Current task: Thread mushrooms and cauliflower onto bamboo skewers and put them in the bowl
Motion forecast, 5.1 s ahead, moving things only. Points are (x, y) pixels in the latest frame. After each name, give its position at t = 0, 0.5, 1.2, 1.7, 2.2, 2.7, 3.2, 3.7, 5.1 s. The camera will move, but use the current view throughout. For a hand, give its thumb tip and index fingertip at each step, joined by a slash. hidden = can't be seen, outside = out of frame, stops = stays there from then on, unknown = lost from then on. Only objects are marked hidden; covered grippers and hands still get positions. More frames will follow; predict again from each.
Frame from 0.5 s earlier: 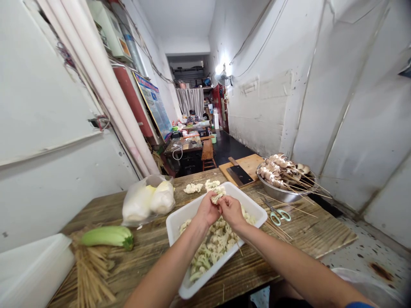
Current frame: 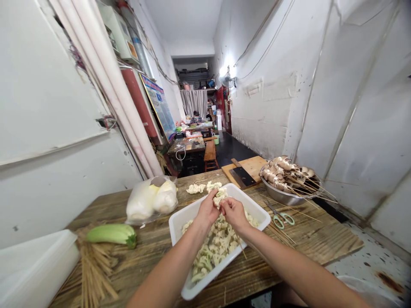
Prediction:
bamboo skewer with cauliflower florets: (221, 201) (222, 200) (219, 201) (220, 200) (220, 199) (219, 199) (218, 201) (223, 193) (235, 196)
left hand: (219, 189)/(217, 191) (220, 190)/(218, 191) (217, 188)/(215, 190) (219, 190)/(217, 191) (211, 184)/(213, 187) (214, 185)/(212, 188) unknown
right hand: (223, 201)/(222, 210) (223, 201)/(223, 209) (222, 204)/(220, 210) (222, 203)/(221, 211) (223, 202)/(221, 209) (222, 203)/(220, 210) (221, 205)/(220, 212) (226, 200)/(225, 204) (237, 201)/(238, 204)

